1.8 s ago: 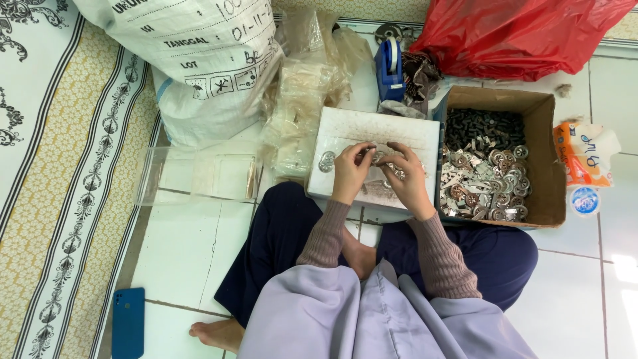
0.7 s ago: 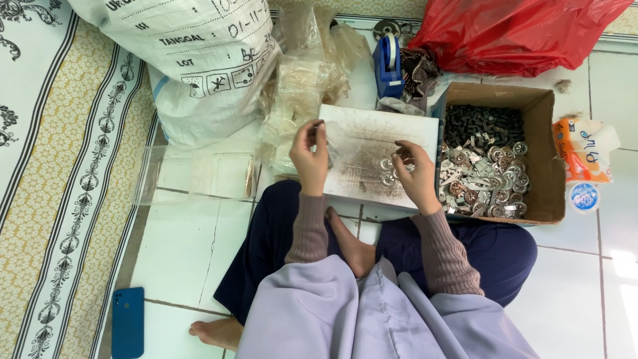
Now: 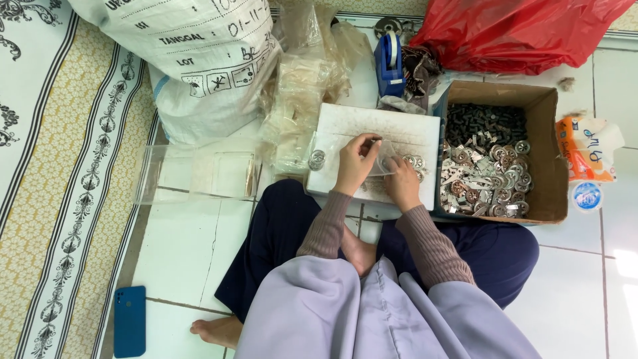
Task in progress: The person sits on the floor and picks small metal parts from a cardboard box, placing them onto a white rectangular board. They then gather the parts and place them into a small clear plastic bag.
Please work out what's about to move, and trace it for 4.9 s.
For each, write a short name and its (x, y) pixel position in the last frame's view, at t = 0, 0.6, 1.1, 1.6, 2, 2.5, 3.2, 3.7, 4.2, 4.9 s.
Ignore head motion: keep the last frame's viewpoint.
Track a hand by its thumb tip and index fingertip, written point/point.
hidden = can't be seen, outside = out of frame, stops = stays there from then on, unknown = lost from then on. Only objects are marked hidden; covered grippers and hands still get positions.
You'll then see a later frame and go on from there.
clear plastic bag: (359, 158) (358, 157) (352, 156) (321, 145) (363, 155) (365, 157) (363, 157) (355, 152) (361, 151) (372, 157)
round metal disc: hidden (417, 146) (379, 160) hidden hidden hidden hidden hidden hidden hidden
pair of round metal discs: hidden hidden hidden hidden hidden (407, 166) (405, 156) (415, 153) (422, 153) hidden
left hand: (379, 141)/(380, 138) (376, 143)/(376, 140) (373, 143)/(374, 140) (320, 122)/(321, 117) (380, 142)/(381, 138) (385, 147)/(386, 145) (384, 144)/(384, 142) (361, 134)/(360, 131) (366, 131)/(366, 126) (386, 139)/(388, 136)
right hand: (390, 173)/(387, 161) (418, 147)/(413, 143) (384, 161)/(376, 160) (387, 182)/(396, 159) (392, 177)/(390, 164) (416, 164)/(413, 151) (406, 153)/(415, 139) (416, 151)/(420, 141) (425, 152)/(436, 136) (419, 148)/(424, 139)

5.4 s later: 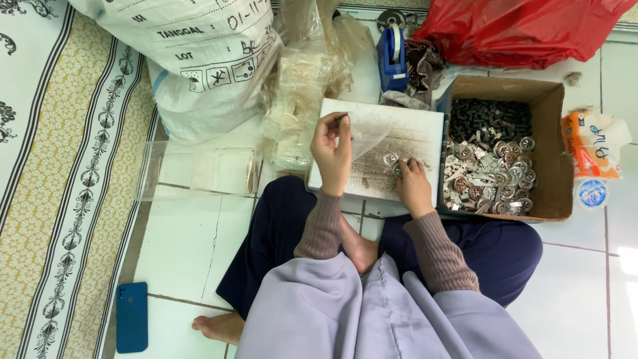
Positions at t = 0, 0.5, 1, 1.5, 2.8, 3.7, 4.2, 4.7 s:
clear plastic bag: (353, 140) (382, 153) (382, 153) (374, 152) (372, 158) (361, 141) (377, 152) (377, 152)
pair of round metal discs: hidden (405, 170) (436, 146) (439, 149) (411, 153) hidden hidden hidden
round metal disc: hidden hidden hidden hidden hidden (385, 159) (416, 149) (414, 145)
left hand: (345, 120)/(346, 114) (393, 138)/(393, 134) (395, 140)/(394, 136) (370, 136)/(370, 133) (403, 145)/(403, 142) (355, 124)/(355, 121) (384, 136)/(384, 135) (391, 135)/(391, 132)
right hand: (400, 179)/(400, 161) (401, 173)/(403, 164) (439, 148)/(445, 139) (431, 151)/(433, 148) (407, 155)/(407, 148) (385, 166)/(385, 155) (421, 145)/(419, 139) (429, 144)/(428, 131)

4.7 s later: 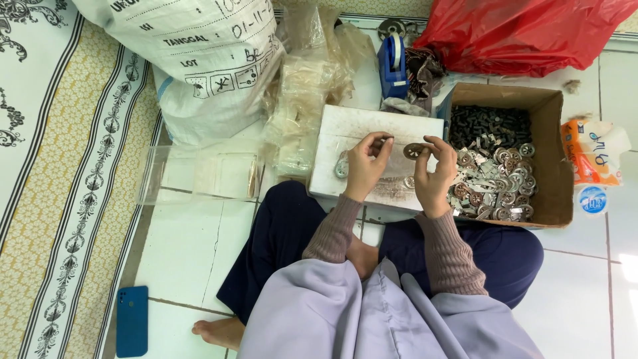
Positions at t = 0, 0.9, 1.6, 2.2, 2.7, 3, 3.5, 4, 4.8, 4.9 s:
clear plastic bag: (379, 158) (350, 142) (379, 159) (378, 157) (378, 148) (384, 143) (454, 114) (421, 117) (426, 140) (425, 142)
round metal disc: (410, 182) (411, 180) (411, 175) (432, 152) hidden hidden hidden hidden hidden hidden
left hand: (392, 141)/(392, 138) (340, 118)/(340, 113) (392, 138)/(392, 134) (390, 139)/(390, 135) (364, 129)/(365, 124) (362, 132)/(363, 127) (370, 149)/(353, 128) (400, 177)/(400, 164) (422, 182)/(418, 168) (416, 178)/(414, 164)
right hand: (430, 150)/(429, 137) (408, 179)/(408, 164) (412, 179)/(410, 168) (446, 155)/(448, 140) (425, 159)/(429, 135) (367, 173)/(396, 137) (427, 148)/(406, 134) (433, 149)/(414, 130) (444, 157)/(437, 131) (448, 156)/(438, 133)

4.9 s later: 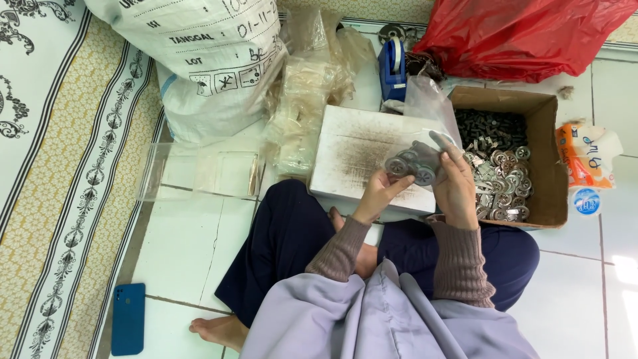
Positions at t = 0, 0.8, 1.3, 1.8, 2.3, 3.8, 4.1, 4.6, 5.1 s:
clear plastic bag: (423, 142) (393, 133) (399, 155) (397, 165) (391, 164) stops
left hand: (414, 177)/(412, 163) (384, 155)/(385, 145) (387, 153)/(388, 150) (376, 151)/(382, 148) (376, 145)/(370, 129) (389, 152)/(381, 135) (382, 147)/(384, 141) (384, 153)/(384, 143) (377, 157)/(381, 134)
right hand: (445, 156)/(436, 133) (422, 154)/(407, 146) (421, 152)/(408, 148) (422, 158)/(419, 156) (425, 157)/(415, 163) (424, 156)/(415, 156) (426, 154)/(422, 137) (413, 155)/(413, 149) (415, 156)/(410, 158)

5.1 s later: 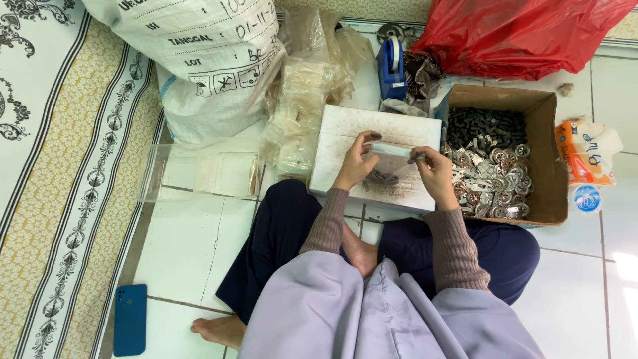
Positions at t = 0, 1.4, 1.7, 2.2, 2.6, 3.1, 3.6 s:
clear plastic bag: (390, 165) (389, 166) (387, 168) (389, 168) (393, 167) (407, 170) (397, 169)
left hand: (377, 156)/(380, 133) (382, 159)/(382, 149) (385, 161)/(379, 141) (382, 162)/(382, 144) (392, 164)/(386, 153) (408, 161)/(408, 161) (392, 154)/(402, 152)
right hand: (414, 154)/(409, 156) (404, 161)/(404, 156) (409, 161)/(401, 162) (401, 166)/(403, 148) (401, 162)/(400, 158) (418, 158)/(418, 151) (427, 162)/(419, 156)

